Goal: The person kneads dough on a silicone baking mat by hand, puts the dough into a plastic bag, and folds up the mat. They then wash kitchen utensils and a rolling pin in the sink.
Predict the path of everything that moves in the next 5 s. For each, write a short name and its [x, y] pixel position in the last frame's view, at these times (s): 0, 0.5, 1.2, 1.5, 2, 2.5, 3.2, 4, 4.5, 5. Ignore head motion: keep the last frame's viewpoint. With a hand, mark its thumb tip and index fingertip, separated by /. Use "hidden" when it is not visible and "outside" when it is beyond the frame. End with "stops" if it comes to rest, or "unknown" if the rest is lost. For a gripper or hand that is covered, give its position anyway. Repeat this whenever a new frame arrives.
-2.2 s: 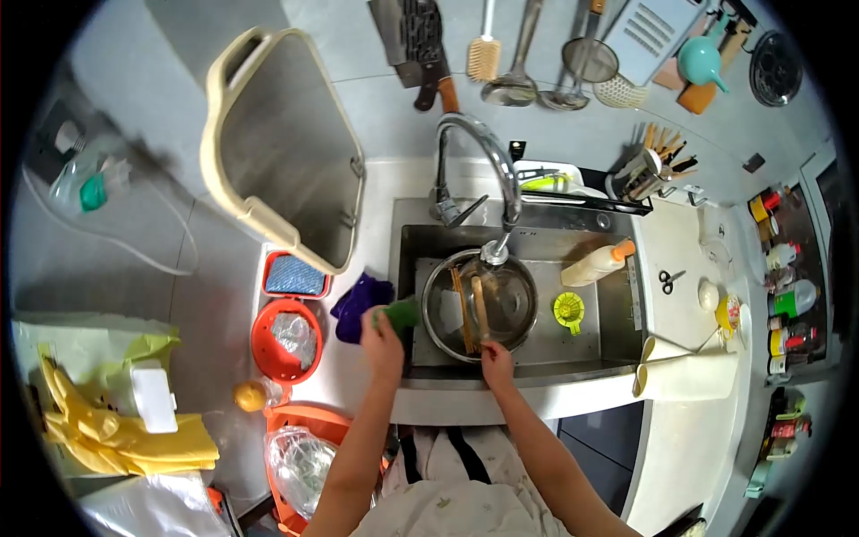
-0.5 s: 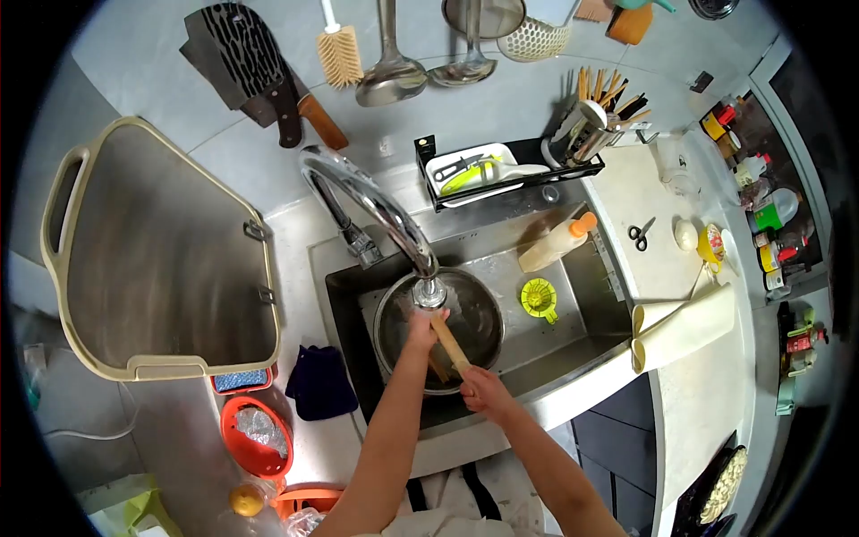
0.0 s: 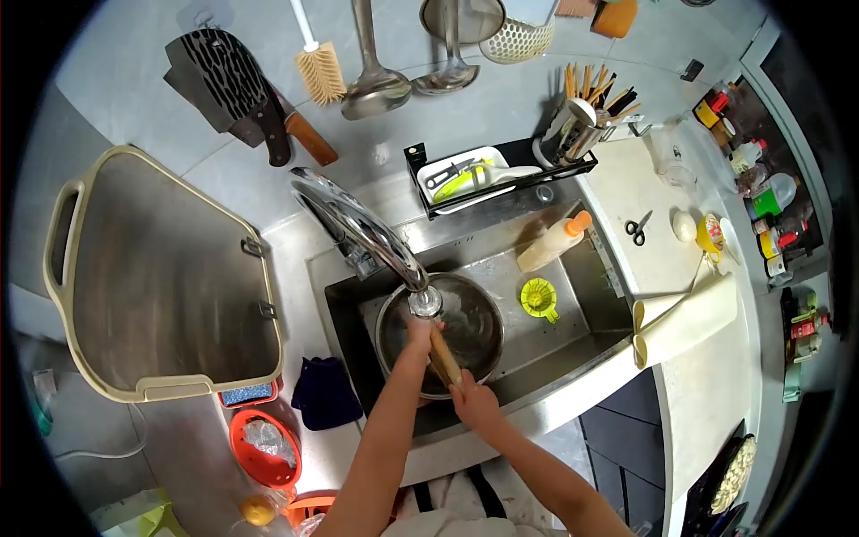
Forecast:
wooden rolling pin: [444, 357] [446, 326] [442, 366] [447, 362] [446, 352] [440, 352] [440, 355] [442, 366] [448, 347] [443, 340]
left hand: [422, 302]/[428, 304] [451, 340]/[435, 334] [432, 331]/[428, 317] [439, 328]/[434, 328] [440, 332]/[444, 324] [433, 328]/[441, 320] [433, 326]/[438, 318] [422, 317]/[429, 318] [454, 325]/[444, 325] [428, 344]/[424, 334]
right hand: [453, 387]/[464, 370] [446, 368]/[454, 344] [443, 373]/[445, 384] [453, 371]/[459, 373] [456, 369]/[452, 386] [449, 366]/[443, 385] [444, 367]/[441, 379] [459, 381]/[445, 396] [445, 375]/[456, 364] [464, 349]/[469, 341]

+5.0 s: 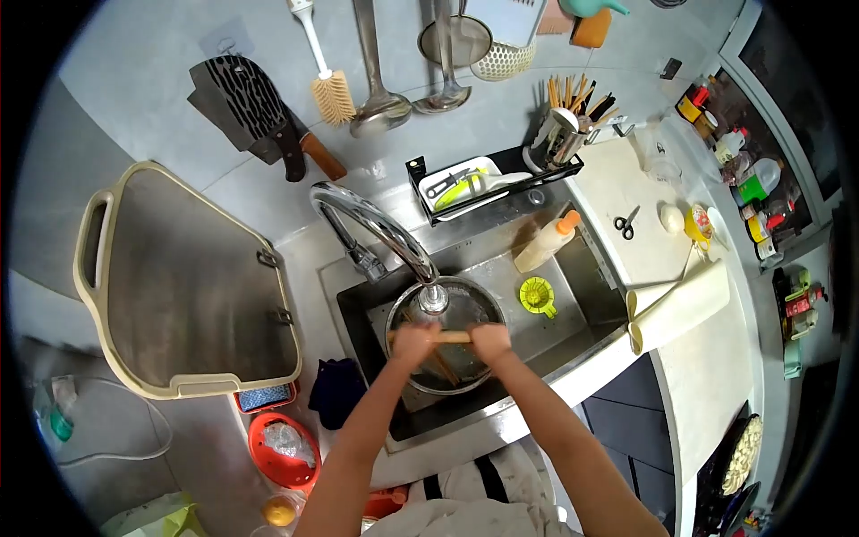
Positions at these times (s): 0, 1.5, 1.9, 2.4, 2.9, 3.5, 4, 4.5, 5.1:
wooden rolling pin: [450, 337] [464, 341] [454, 351] [449, 356] [441, 341] [443, 340] [457, 358] [461, 341] [481, 298]
green scouring pad: hidden [456, 323] [447, 320] [440, 325] [444, 325] [411, 316] [445, 328] [461, 332] [437, 323]
left hand: [436, 341]/[432, 332] [457, 324]/[456, 327] [441, 308]/[449, 316] [429, 307]/[437, 314] [440, 326]/[439, 328] [416, 320]/[412, 305] [433, 313]/[437, 316] [456, 327]/[454, 332] [453, 318]/[443, 294]
right hand: [469, 345]/[474, 337] [464, 370]/[475, 363] [458, 372]/[468, 365] [460, 374]/[465, 383] [457, 343]/[458, 337] [456, 357]/[467, 350] [473, 366]/[469, 389] [470, 354]/[465, 373] [480, 318]/[466, 316]

